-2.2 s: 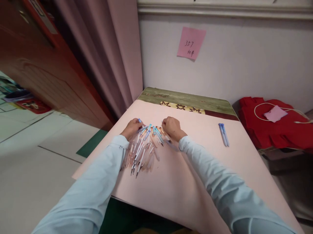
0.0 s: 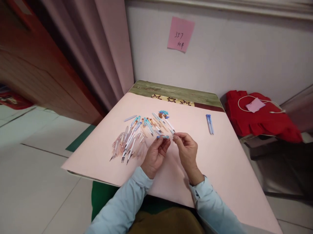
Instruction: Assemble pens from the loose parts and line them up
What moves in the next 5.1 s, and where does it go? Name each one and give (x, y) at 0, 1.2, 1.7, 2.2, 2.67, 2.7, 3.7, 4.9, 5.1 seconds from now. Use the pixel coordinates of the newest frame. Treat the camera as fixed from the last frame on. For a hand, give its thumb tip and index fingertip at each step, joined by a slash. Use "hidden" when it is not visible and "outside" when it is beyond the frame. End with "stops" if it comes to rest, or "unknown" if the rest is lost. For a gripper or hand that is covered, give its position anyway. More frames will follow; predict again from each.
blue patterned upper pen barrel: (164, 137) (165, 144) (167, 143) (166, 144) (166, 148) (165, 148) (161, 150) stops
left hand: (162, 138)/(161, 136) (163, 144)/(164, 144) (166, 144)/(167, 140) (165, 142)/(170, 141) (165, 147)/(167, 146) (164, 147)/(167, 147) (160, 149)/(163, 150) stops
right hand: (175, 137)/(175, 135) (184, 137)/(179, 134) (178, 138)/(179, 137) (180, 139)/(180, 139) (176, 138)/(175, 138) (174, 138)/(173, 138) (155, 129)/(156, 130) (153, 130)/(151, 130) (153, 130)/(152, 131)

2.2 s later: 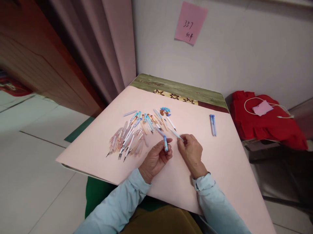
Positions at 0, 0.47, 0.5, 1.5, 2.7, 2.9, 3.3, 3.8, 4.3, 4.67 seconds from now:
blue patterned upper pen barrel: (166, 144) (165, 147) (164, 148) (160, 151) (160, 150) (160, 150) (160, 145) (159, 141) (160, 143) (163, 137)
left hand: (165, 141)/(171, 141) (164, 147)/(167, 146) (164, 147)/(167, 147) (159, 148)/(162, 151) (160, 148)/(163, 151) (160, 148)/(164, 151) (158, 144)/(160, 145) (158, 142)/(159, 142) (157, 142)/(160, 142) (160, 137)/(163, 136)
right hand: (181, 139)/(180, 139) (177, 138)/(176, 137) (175, 138)/(174, 138) (156, 126)/(156, 128) (153, 127)/(151, 127) (153, 128)/(152, 128) (161, 125)/(160, 127) (167, 145)/(166, 147) (185, 136)/(184, 138) (179, 139)/(180, 137)

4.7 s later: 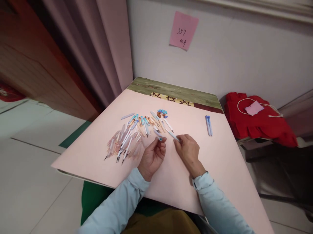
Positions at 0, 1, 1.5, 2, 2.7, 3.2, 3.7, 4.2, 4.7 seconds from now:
blue patterned upper pen barrel: (160, 138) (160, 130) (161, 131) (160, 131) (158, 131) (159, 130) (161, 131) (161, 132) (162, 136)
pale blue lower pen barrel: (174, 136) (181, 140) (177, 141) (175, 142) (173, 140) (171, 139) (173, 142) (171, 142) (169, 145)
left hand: (158, 138)/(161, 137) (161, 129)/(163, 131) (164, 131)/(165, 133) (165, 133)/(165, 134) (165, 133)/(164, 133) (166, 134)/(166, 133) (167, 135)/(167, 134) (164, 132)/(164, 130) (161, 131)/(163, 130)
right hand: (177, 140)/(177, 138) (182, 143)/(181, 140) (179, 143)/(180, 141) (177, 145)/(177, 144) (176, 144)/(178, 144) (177, 143)/(176, 145) (174, 145)/(175, 144) (173, 146)/(173, 147) (172, 145)/(168, 150)

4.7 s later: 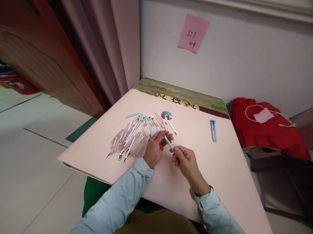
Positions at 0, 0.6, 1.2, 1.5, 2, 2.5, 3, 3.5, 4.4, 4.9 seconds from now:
blue patterned upper pen barrel: (165, 138) (169, 133) (176, 127) (187, 117) (186, 118) (190, 117) (179, 120) (163, 136) (157, 136) (156, 139)
pale blue lower pen barrel: (172, 148) (174, 146) (178, 140) (185, 128) (187, 128) (189, 128) (184, 128) (174, 140) (167, 142) (163, 146)
small blue pen end cap: hidden hidden hidden hidden hidden hidden (166, 126) (154, 133) stops
left hand: (165, 132)/(167, 132) (173, 139)/(175, 140) (173, 132)/(170, 131) (161, 110)/(158, 110) (168, 115)/(168, 115) (172, 117)/(174, 118) (163, 127)/(160, 127) (152, 129)/(154, 130) (151, 129)/(153, 128) (151, 129)/(152, 131)
right hand: (175, 148)/(170, 153) (173, 149)/(171, 150) (176, 140)/(174, 140) (182, 127)/(179, 129) (183, 129)/(181, 127) (185, 128)/(183, 127) (181, 130)/(179, 128) (177, 139)/(175, 138) (169, 143)/(170, 140) (163, 148)/(164, 148)

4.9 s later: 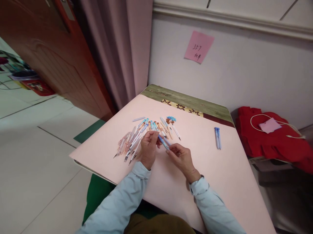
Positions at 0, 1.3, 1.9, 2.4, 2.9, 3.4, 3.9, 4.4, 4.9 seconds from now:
blue patterned upper pen barrel: (163, 142) (225, 134) (221, 134) stops
pale blue lower pen barrel: (169, 150) (227, 146) (222, 144) stops
small blue pen end cap: (159, 136) (225, 128) (222, 128) stops
left hand: (158, 132)/(158, 135) (167, 139)/(171, 143) (170, 140)/(172, 144) (169, 140)/(172, 144) (175, 148)/(175, 151) (187, 164)/(188, 167) (134, 116)/(132, 115) (151, 118)/(151, 119) (167, 136)/(174, 131)
right hand: (168, 152)/(169, 152) (226, 140)/(227, 143) (222, 137)/(223, 141) unknown

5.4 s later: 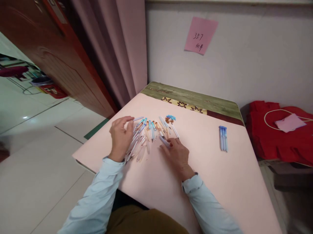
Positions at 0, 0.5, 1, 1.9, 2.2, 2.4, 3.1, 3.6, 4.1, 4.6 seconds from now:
lavender lower pen barrel: (165, 142) (170, 141) (168, 141) (163, 143) (161, 139) (160, 140) (163, 146) (157, 144) (150, 138) (154, 140)
white pen ink refill: (175, 131) (175, 131) (175, 131) (175, 131) (175, 131) (175, 131) (180, 130) (183, 127) (186, 127) (173, 134)
left hand: (132, 121)/(134, 119) (138, 127)/(139, 123) (135, 130)/(135, 130) (160, 139)/(160, 138) (160, 135)/(158, 135) (158, 133)/(157, 135) (164, 137)/(162, 138) (161, 135)/(160, 136) (157, 137)/(156, 135) (159, 140)/(160, 136)
right hand: (163, 145)/(167, 142) (170, 142)/(171, 141) (167, 143)/(167, 142) (165, 146)/(165, 143) (173, 139)/(173, 138) (179, 137)/(180, 137) (179, 139)/(180, 139) (187, 133)/(187, 135) (194, 129)/(192, 127) (182, 133)/(180, 131)

